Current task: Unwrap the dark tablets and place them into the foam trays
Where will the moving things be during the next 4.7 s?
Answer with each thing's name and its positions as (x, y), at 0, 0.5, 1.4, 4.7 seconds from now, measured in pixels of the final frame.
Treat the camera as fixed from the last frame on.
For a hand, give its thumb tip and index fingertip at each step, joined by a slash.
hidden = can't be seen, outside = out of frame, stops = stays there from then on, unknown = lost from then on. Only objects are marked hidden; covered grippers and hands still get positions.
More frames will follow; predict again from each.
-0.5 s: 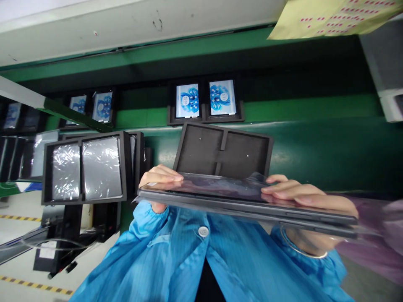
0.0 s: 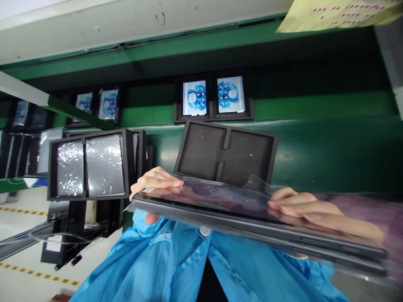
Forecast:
wrapped tablet with purple screen: (252, 210) (242, 199) (214, 196) (236, 173)
wrapped dark tablet: (252, 237) (245, 222) (212, 221) (246, 192)
left hand: (138, 242)/(171, 186) (152, 228)/(175, 187) (180, 249)/(179, 181) (215, 175)/(232, 156)

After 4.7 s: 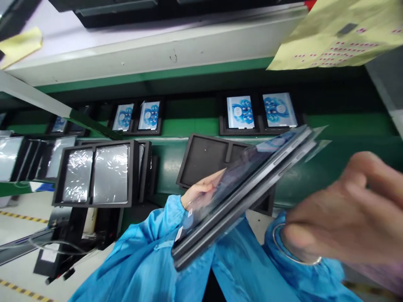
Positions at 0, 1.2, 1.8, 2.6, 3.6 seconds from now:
wrapped tablet with purple screen: (236, 186) (230, 191) (234, 191) (198, 165) (204, 161)
wrapped dark tablet: (246, 206) (246, 215) (254, 212) (267, 181) (248, 169)
black foam tray: (217, 164) (217, 164) (217, 164) (217, 164) (227, 164)
left hand: (216, 187)/(233, 170) (206, 182)/(219, 159) (208, 180)/(216, 156) (190, 161)/(185, 148) (193, 158)/(193, 148)
right hand: (265, 219)/(324, 196) (253, 210)/(302, 172) (257, 210)/(307, 165) (287, 166)/(282, 163) (267, 184)/(274, 178)

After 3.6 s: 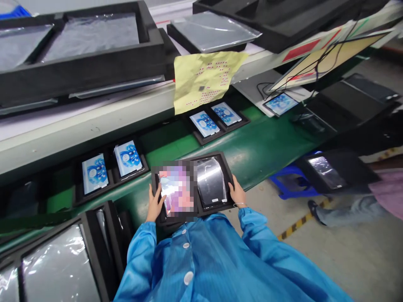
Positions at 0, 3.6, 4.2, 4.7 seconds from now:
wrapped tablet with purple screen: (176, 190) (260, 144) stops
wrapped dark tablet: (211, 181) (280, 131) stops
black foam tray: (194, 186) (263, 138) stops
black foam tray: (111, 168) (143, 153) (149, 144) (184, 180)
wrapped gray tablet with blue screen: (95, 173) (127, 153) (134, 144) (166, 186)
wrapped gray tablet with blue screen: (128, 159) (155, 145) (164, 138) (203, 169)
right hand: (231, 183)/(233, 175) (168, 146)/(171, 146) (177, 139)/(181, 139) (216, 175)/(217, 173)

